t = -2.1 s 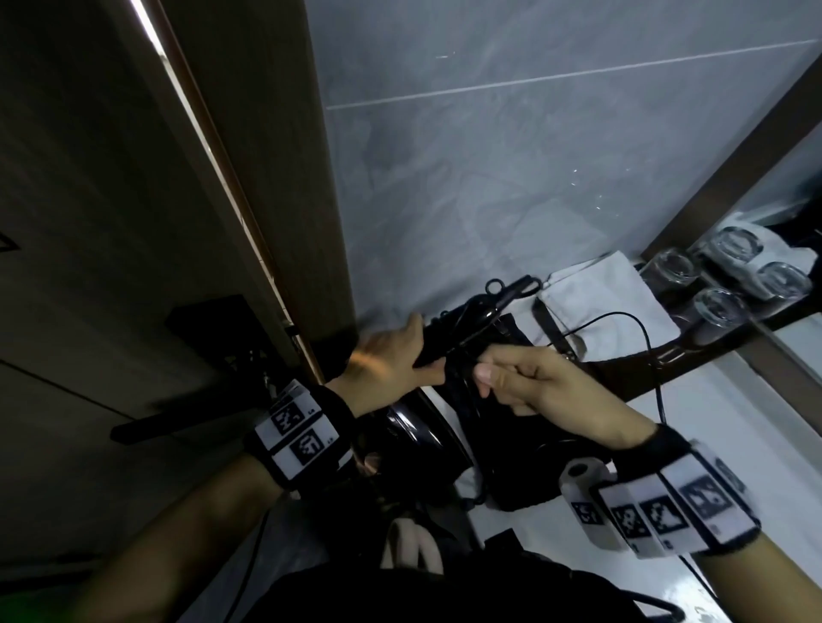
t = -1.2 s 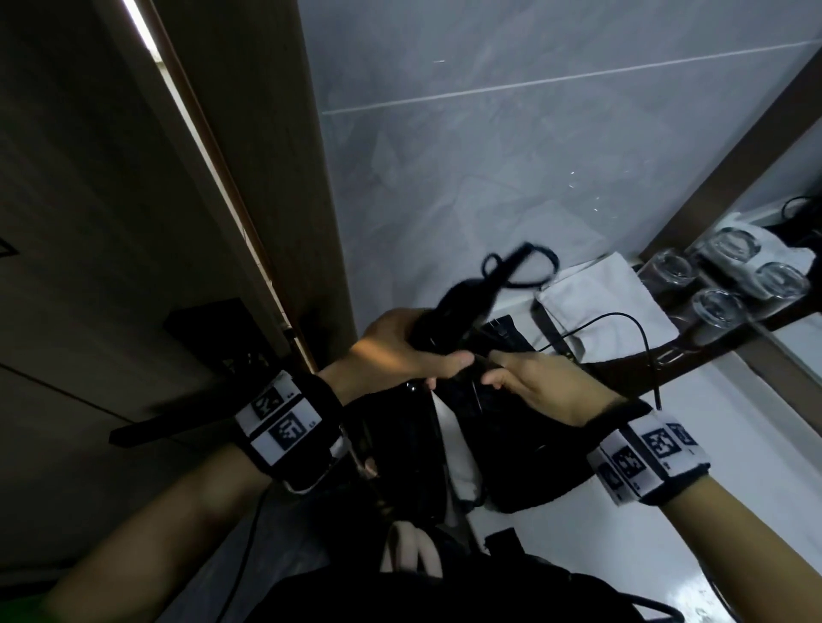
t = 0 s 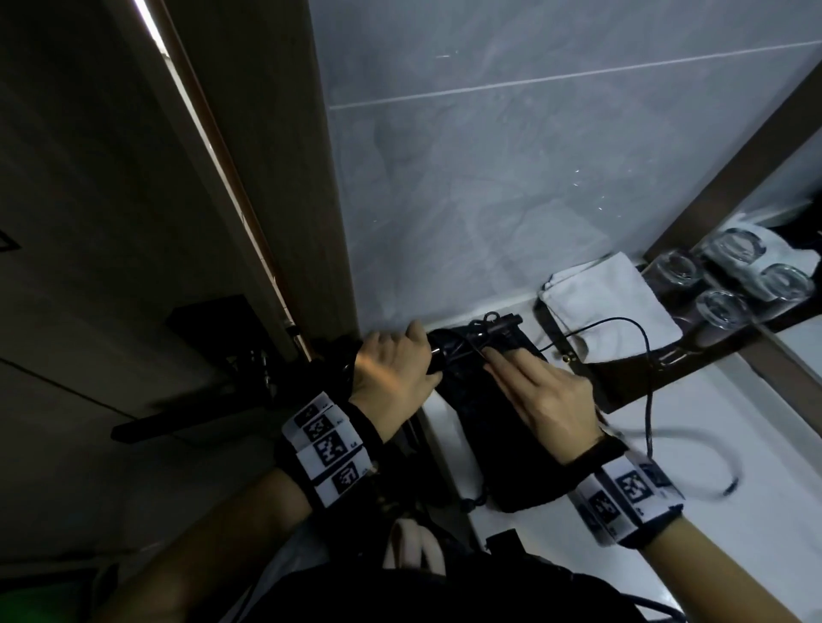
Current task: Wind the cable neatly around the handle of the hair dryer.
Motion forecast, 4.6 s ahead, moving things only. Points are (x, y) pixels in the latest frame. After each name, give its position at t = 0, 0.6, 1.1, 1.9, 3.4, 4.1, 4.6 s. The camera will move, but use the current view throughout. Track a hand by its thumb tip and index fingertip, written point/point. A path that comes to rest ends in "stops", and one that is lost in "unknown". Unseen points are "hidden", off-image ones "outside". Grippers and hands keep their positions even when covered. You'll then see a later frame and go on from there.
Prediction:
black hair dryer: (411, 360) (437, 379) (435, 381) (426, 375) (390, 378) (373, 365) (354, 378)
black power cord with plug: (478, 347) (479, 332) (472, 370) (484, 363) (458, 405) (469, 361) (497, 362)
left hand: (439, 368)/(413, 341) (466, 343)/(452, 355) (469, 360)/(455, 359) (481, 348)/(461, 355) (428, 362)/(400, 350) (398, 365)/(371, 360) (389, 357)/(373, 355)
right hand: (491, 365)/(492, 348) (495, 335)/(470, 347) (484, 377)/(483, 398) (487, 362)/(471, 362) (564, 361)/(557, 361) (551, 331)/(553, 330) (570, 316)/(567, 316)

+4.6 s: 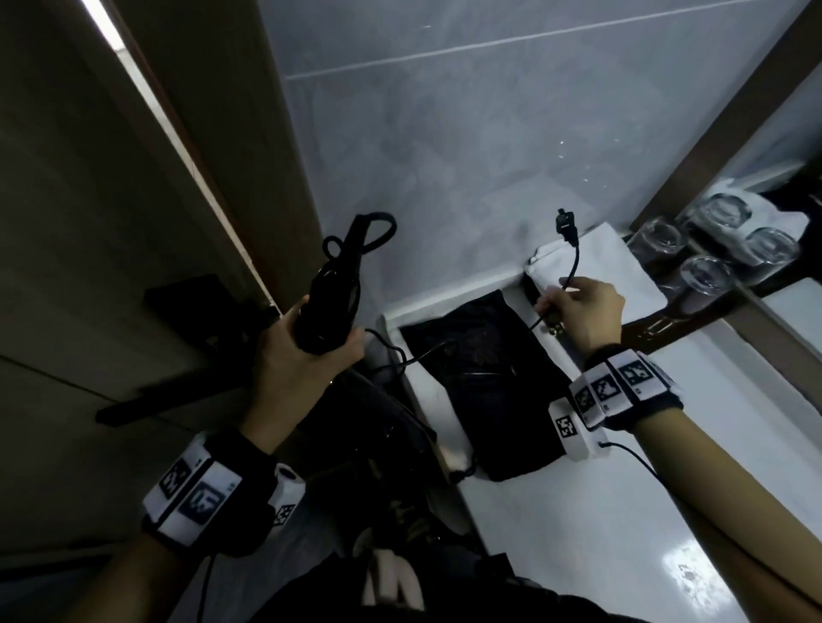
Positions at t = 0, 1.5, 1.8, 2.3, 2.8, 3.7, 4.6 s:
black hair dryer: (331, 353) (297, 358) (322, 358) (317, 377) (317, 380) (345, 384) (378, 366)
black power cord with plug: (482, 337) (434, 279) (471, 209) (449, 214) (496, 156) (472, 323) (479, 342)
left hand: (365, 332)/(348, 330) (323, 319)/(320, 340) (366, 333)/(347, 347) (355, 349)/(338, 342) (347, 352)/(332, 363) (386, 364)/(362, 325) (420, 357)/(395, 313)
right hand: (552, 287)/(550, 288) (456, 333)/(465, 324) (497, 267)/(526, 283) (493, 271)/(489, 269) (506, 244)/(525, 251) (529, 314)/(555, 320) (557, 349)/(534, 345)

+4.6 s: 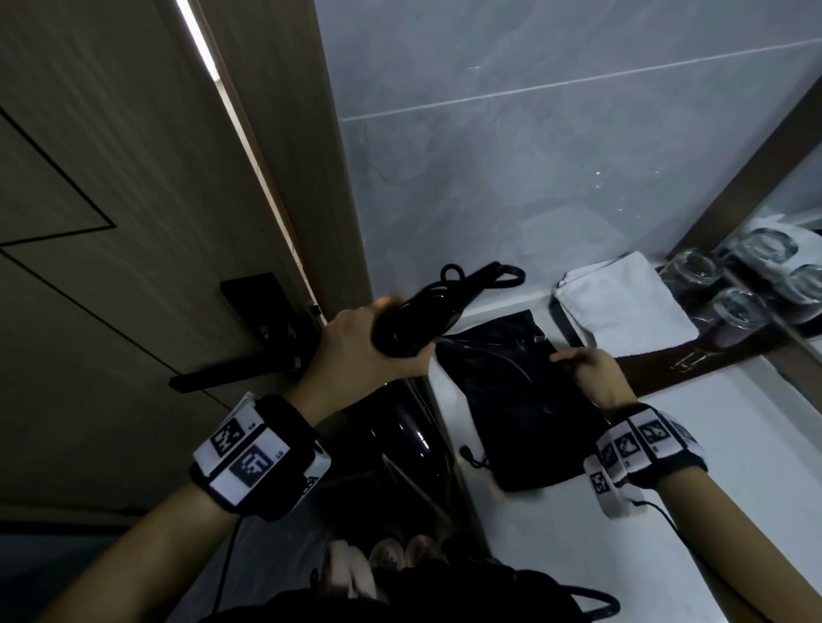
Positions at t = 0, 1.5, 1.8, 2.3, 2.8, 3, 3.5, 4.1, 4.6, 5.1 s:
black hair dryer: (398, 360) (399, 350) (426, 377) (408, 397) (378, 390) (373, 395) (373, 389) (370, 394) (391, 406) (397, 409)
black power cord with plug: (501, 357) (443, 365) (461, 377) (470, 380) (470, 360) (468, 356) (474, 327) (521, 308) (459, 370) (461, 372)
left hand: (434, 354)/(418, 317) (441, 355)/(410, 326) (457, 387)/(448, 358) (437, 393)/(417, 395) (406, 381)/(399, 373) (404, 383)/(396, 373) (393, 368)/(382, 389) (390, 366)/(375, 399) (418, 385)/(401, 393) (435, 404)/(419, 386)
right hand: (577, 369)/(554, 364) (444, 364)/(457, 375) (461, 382)/(471, 408) (491, 374)/(476, 383) (497, 349)/(496, 340) (499, 343)/(501, 337) (512, 326)/(516, 316) (560, 276)/(573, 244) (468, 341)/(465, 323) (468, 344)/(483, 326)

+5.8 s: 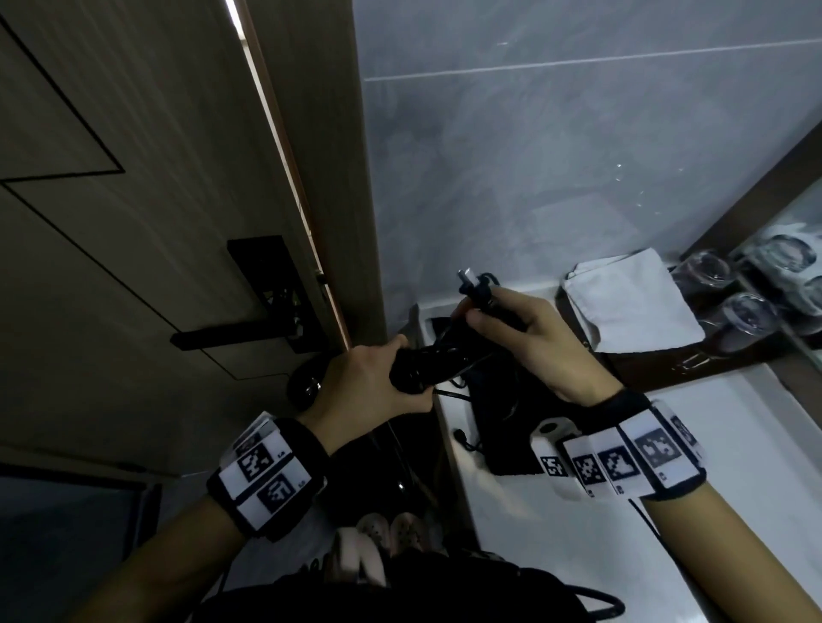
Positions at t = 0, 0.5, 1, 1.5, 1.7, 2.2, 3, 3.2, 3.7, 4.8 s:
black hair dryer: (405, 379) (379, 396) (382, 382) (388, 365) (381, 364) (378, 363) (390, 358) (387, 361) (379, 368) (379, 355)
black power cord with plug: (475, 353) (496, 363) (471, 417) (469, 400) (481, 377) (476, 361) (458, 374) (450, 377) (482, 334) (491, 335)
left hand: (436, 393)/(409, 371) (395, 420)/(385, 392) (400, 405)/(390, 374) (413, 387)/(403, 362) (405, 388)/(395, 361) (399, 386)/(393, 359) (417, 378)/(410, 351) (415, 380)/(408, 351) (403, 390)/(399, 357) (408, 373)/(401, 343)
right hand: (464, 320)/(455, 315) (537, 280)/(549, 249) (513, 329)/(516, 337) (490, 335)/(487, 328) (509, 279)/(515, 287) (560, 284)/(564, 303) (478, 320)/(464, 332) (478, 331)/(469, 336) (514, 257)/(509, 270) (486, 302)/(482, 326)

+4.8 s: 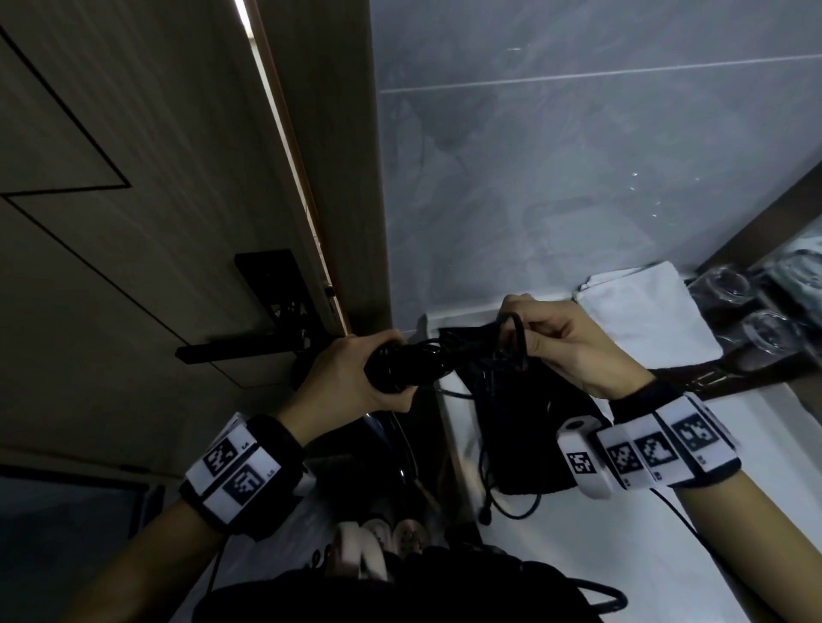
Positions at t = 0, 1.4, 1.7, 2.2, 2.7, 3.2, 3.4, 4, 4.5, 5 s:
black hair dryer: (389, 375) (402, 400) (402, 395) (402, 390) (403, 388) (405, 375) (414, 369) (420, 378) (401, 343) (391, 369)
black power cord with plug: (507, 360) (524, 331) (485, 411) (478, 389) (464, 338) (451, 350) (463, 347) (468, 351) (461, 330) (439, 312)
left hand: (418, 394)/(412, 363) (428, 425)/(423, 395) (425, 417)/(415, 392) (432, 408)/(422, 381) (436, 412)/(422, 377) (448, 385)/(433, 342) (458, 367)/(429, 335) (464, 374)/(448, 375) (430, 299)/(410, 332) (435, 380)/(424, 360)
right hand: (503, 326)/(497, 348) (566, 293)/(550, 302) (537, 334)/(518, 307) (475, 360)/(458, 360) (459, 280)/(479, 308) (441, 316)/(460, 337) (466, 346)/(496, 375) (477, 369)/(485, 382) (477, 352)/(457, 372) (446, 322)/(461, 314)

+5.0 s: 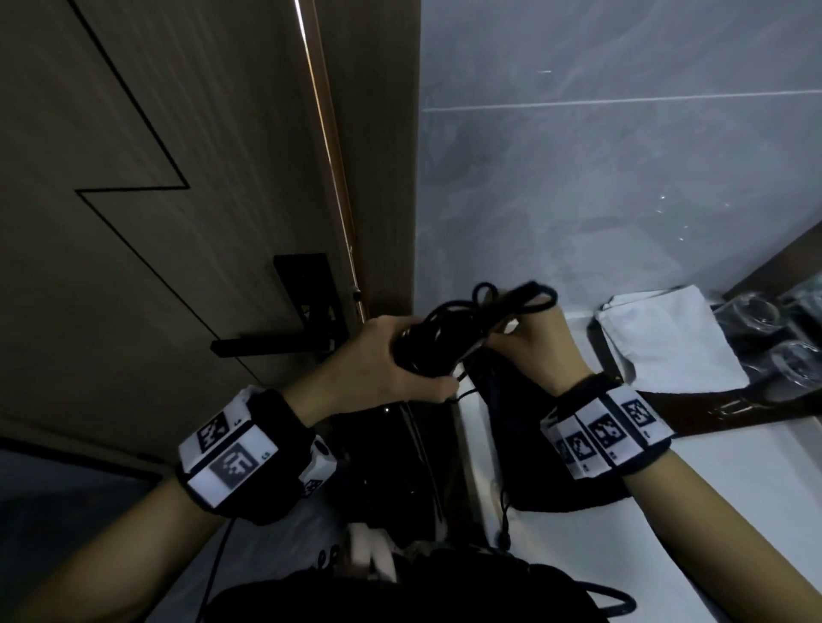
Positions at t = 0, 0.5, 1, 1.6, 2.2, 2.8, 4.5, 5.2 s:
black hair dryer: (417, 372) (407, 395) (397, 390) (429, 393) (434, 389) (441, 400) (413, 387) (413, 385)
black power cord with plug: (465, 321) (462, 367) (436, 351) (473, 351) (463, 350) (495, 325) (492, 279) (514, 325)
left hand: (459, 386)/(450, 366) (437, 430)/(421, 396) (454, 397)/(417, 364) (457, 366)/(441, 381) (472, 344)/(452, 375) (490, 410)/(492, 372) (447, 406)/(444, 348) (444, 389)/(439, 322)
right hand: (470, 332)/(487, 324) (478, 345)/(499, 360) (429, 356)/(440, 379) (491, 365)/(491, 393) (466, 379)/(467, 376) (511, 289)/(475, 285) (509, 302)/(499, 314) (615, 341)/(622, 334)

